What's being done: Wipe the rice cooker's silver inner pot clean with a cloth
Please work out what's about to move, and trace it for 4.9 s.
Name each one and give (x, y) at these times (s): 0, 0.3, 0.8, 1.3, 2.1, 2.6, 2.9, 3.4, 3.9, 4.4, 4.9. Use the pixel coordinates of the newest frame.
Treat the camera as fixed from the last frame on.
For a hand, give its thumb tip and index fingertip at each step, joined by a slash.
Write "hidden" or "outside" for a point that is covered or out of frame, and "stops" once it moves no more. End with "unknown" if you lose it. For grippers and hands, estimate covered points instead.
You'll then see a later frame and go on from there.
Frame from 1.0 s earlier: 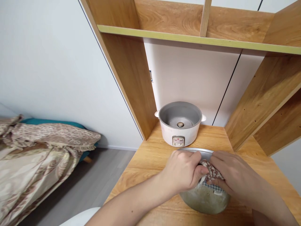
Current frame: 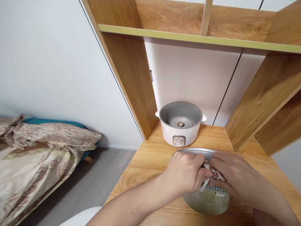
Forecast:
patterned cloth: (214, 178) (215, 175) (215, 174) (214, 172) (212, 170) (211, 171) (210, 172) (209, 177) (209, 178) (209, 178) (211, 175)
left hand: (211, 171)/(199, 171) (209, 168)/(199, 169) (208, 165)/(198, 170) (207, 160)/(197, 169) (206, 159)/(197, 168) (207, 159)/(196, 167) (206, 160)/(197, 167) (209, 165)/(198, 170) stops
right hand: (206, 178)/(213, 178) (208, 177)/(212, 176) (207, 178)/(211, 174) (206, 178)/(214, 171) (204, 171)/(215, 169) (201, 171)/(211, 169) (200, 171)/(211, 172) (201, 172)/(212, 176) (200, 174)/(211, 178) (203, 176)/(213, 178) (202, 176)/(213, 175)

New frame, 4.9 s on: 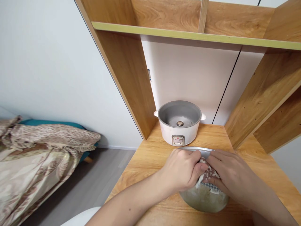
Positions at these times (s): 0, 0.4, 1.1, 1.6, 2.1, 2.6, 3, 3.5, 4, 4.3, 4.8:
patterned cloth: (210, 175) (211, 175) (212, 173) (211, 171) (211, 171) (211, 175) (209, 180) (211, 171) (209, 181) (209, 180) (211, 174)
left hand: (207, 164)/(196, 169) (207, 162)/(196, 169) (204, 159)/(195, 169) (202, 156)/(194, 168) (203, 156)/(193, 168) (205, 161)/(196, 168) (209, 171)/(198, 171) (203, 158)/(194, 167) (209, 171)/(198, 172) (209, 170)/(198, 172) (205, 160)/(197, 168)
right hand: (201, 175)/(212, 174) (202, 173)/(211, 173) (202, 175)/(213, 172) (203, 173)/(214, 170) (204, 173)/(213, 170) (204, 177)/(211, 174) (203, 179)/(214, 180) (203, 174)/(213, 171) (202, 173)/(213, 182) (202, 178)/(213, 182) (203, 176)/(213, 172)

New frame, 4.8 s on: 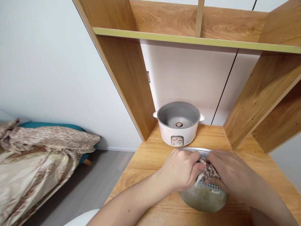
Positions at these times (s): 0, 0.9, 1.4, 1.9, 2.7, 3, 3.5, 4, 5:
patterned cloth: (209, 173) (207, 175) (208, 170) (210, 178) (207, 177) (210, 174) (210, 173) (208, 170) (208, 167)
left hand: (203, 160)/(195, 168) (204, 162)/(195, 170) (199, 155)/(191, 167) (207, 169)/(198, 177) (202, 160)/(194, 171) (203, 159)/(194, 170) (203, 161)/(195, 172) (201, 158)/(191, 167) (177, 145)/(200, 144)
right hand: (202, 175)/(211, 172) (199, 174)/(209, 174) (203, 171)/(211, 168) (203, 169)/(211, 178) (200, 173)/(207, 174) (204, 175)/(211, 172) (204, 176)/(210, 172) (202, 167)/(210, 168) (202, 167)/(211, 168)

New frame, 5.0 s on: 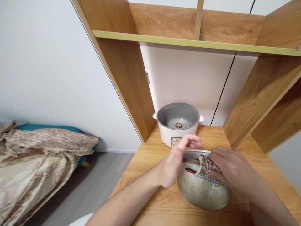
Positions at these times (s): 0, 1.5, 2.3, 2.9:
silver inner pot: (203, 181) (206, 178) (203, 177) (208, 176)
patterned cloth: (208, 168) (207, 171) (212, 162) (213, 153)
left hand: (178, 147)/(200, 145) (207, 170)/(196, 171) (210, 166)/(191, 166) (201, 150)/(195, 161)
right hand: (202, 168)/(212, 169) (201, 167)/(210, 171) (204, 162)/(212, 161) (210, 152)/(204, 151)

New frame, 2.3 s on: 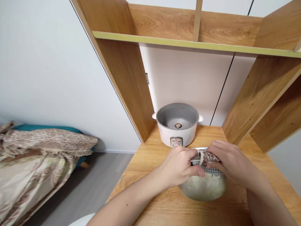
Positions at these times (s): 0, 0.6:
patterned cloth: (211, 162) (212, 152)
left hand: (209, 166)/(190, 166) (200, 150)/(195, 160)
right hand: (203, 162)/(211, 161) (209, 151)/(203, 150)

